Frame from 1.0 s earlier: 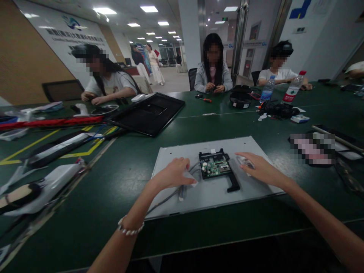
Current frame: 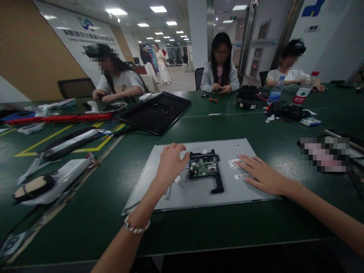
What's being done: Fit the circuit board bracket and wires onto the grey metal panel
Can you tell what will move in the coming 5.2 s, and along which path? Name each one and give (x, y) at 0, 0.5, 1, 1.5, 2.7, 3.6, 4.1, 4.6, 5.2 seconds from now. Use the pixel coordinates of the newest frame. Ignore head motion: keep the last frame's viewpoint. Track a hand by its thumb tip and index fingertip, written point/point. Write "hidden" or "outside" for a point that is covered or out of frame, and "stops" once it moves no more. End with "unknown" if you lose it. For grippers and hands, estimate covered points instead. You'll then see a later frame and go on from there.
grey metal panel: (202, 174) (167, 172) (162, 172) stops
black circuit board bracket with wires: (204, 166) (166, 166) (163, 165) (160, 162) (155, 154) (153, 151) stops
long grey tape strip: (132, 172) (132, 172) (132, 172) (132, 172) (132, 172) (132, 172) (132, 172) (120, 161) (114, 156)
left hand: (187, 153)/(186, 152) (191, 159)/(189, 155) (180, 165)/(171, 154) (174, 162)/(164, 156) (163, 141)/(160, 143) (166, 154)/(154, 147) (154, 153)/(146, 146) unknown
right hand: (245, 180)/(236, 163) (205, 179)/(203, 163) (197, 178)/(196, 162) stops

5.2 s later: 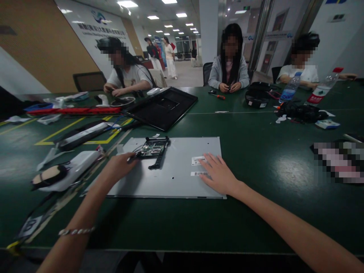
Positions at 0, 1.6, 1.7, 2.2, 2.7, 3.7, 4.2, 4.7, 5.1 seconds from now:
grey metal panel: (164, 167) (164, 167) (164, 167) (165, 168) (175, 172) (197, 173) (206, 173) (218, 177) (225, 180)
long grey tape strip: (120, 149) (149, 129) (149, 131) (146, 130) (149, 133) stops
left hand: (136, 160)/(135, 155) (152, 137)/(156, 134) (155, 137)/(158, 135) (157, 134)/(160, 132) unknown

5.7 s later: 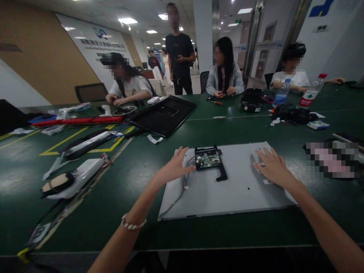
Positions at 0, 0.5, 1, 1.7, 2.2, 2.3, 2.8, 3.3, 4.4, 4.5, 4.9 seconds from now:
black circuit board bracket with wires: (208, 159) (211, 158) (227, 163) (233, 167) (234, 168) (233, 169) (231, 168) (231, 167) (234, 168) stops
short grey tape strip: (159, 140) (159, 140) (159, 140) (159, 140) (159, 140) (159, 140) (159, 140) (161, 138) (205, 145) (218, 148) (234, 154)
left hand: (195, 168)/(189, 148) (201, 171)/(203, 144) (214, 179)/(216, 147) (217, 185)/(217, 152) (221, 186)/(219, 152) (220, 186)/(219, 152) (198, 159)/(198, 144) (159, 144)/(162, 141) (203, 148)/(204, 150) (214, 152)/(216, 153) (227, 157)/(229, 158)
right hand: (255, 164)/(257, 154) (252, 166)/(252, 156) (253, 166)/(253, 156) (257, 168)/(257, 157) (251, 166)/(249, 150) (246, 174)/(241, 150) (242, 164)/(238, 149) (243, 159)/(239, 150) (241, 162)/(238, 150) (241, 163)/(237, 151) (239, 165)/(236, 152)

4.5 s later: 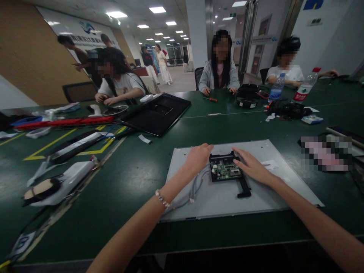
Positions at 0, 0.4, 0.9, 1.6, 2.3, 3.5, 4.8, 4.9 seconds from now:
long grey tape strip: (144, 139) (144, 139) (144, 139) (144, 139) (145, 140) (192, 147) (201, 180) (201, 181)
short grey tape strip: (212, 146) (229, 152) (229, 152) (228, 152) (225, 162) stops
left hand: (208, 151)/(210, 151) (222, 155)/(224, 156) (225, 157)/(224, 158) (227, 153)/(225, 152) (151, 144)/(148, 140) (188, 147)/(188, 148) (196, 188)/(201, 178) (198, 188)/(203, 179)
right hand: (235, 161)/(231, 149) (234, 163)/(230, 150) (233, 164)/(229, 150) (234, 164)/(230, 149) (236, 161)/(232, 147) (238, 160)/(234, 147) (210, 187)/(207, 188) (211, 188)/(207, 189)

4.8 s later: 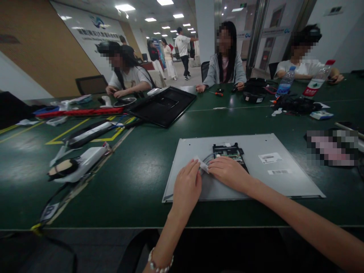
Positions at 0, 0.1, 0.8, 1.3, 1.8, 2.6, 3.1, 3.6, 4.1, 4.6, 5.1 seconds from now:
grey metal panel: (235, 166) (235, 166) (235, 166) (235, 166) (235, 166) (235, 166) (235, 166) (220, 163) (190, 161) (173, 158) (171, 157)
long grey tape strip: (202, 165) (203, 165) (201, 165) (204, 166) (205, 168) (139, 152) stops
left hand: (198, 172)/(202, 164) (200, 173)/(204, 165) (202, 176)/(207, 169) (204, 170)/(205, 168) (205, 171)/(202, 166) (198, 166)/(193, 154) (179, 178)/(172, 166) (175, 175)/(165, 164) (175, 176)/(164, 165) (176, 178)/(165, 165) (178, 178)/(169, 166)
right hand: (211, 173)/(208, 174) (212, 173)/(208, 175) (211, 184)/(208, 179) (217, 190)/(208, 182) (221, 191)/(211, 181) (284, 159)/(281, 148) (291, 161)/(289, 151) (273, 166)/(271, 153) (238, 186)/(229, 165) (210, 183)/(202, 165) unknown

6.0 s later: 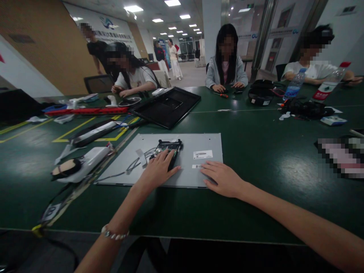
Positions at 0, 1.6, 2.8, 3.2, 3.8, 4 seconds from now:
black circuit board bracket with wires: (167, 152) (156, 141) stops
long grey tape strip: (142, 158) hidden (131, 150) hidden hidden hidden
left hand: (179, 166)/(174, 151) (157, 135)/(157, 133) (129, 149)/(128, 146) unknown

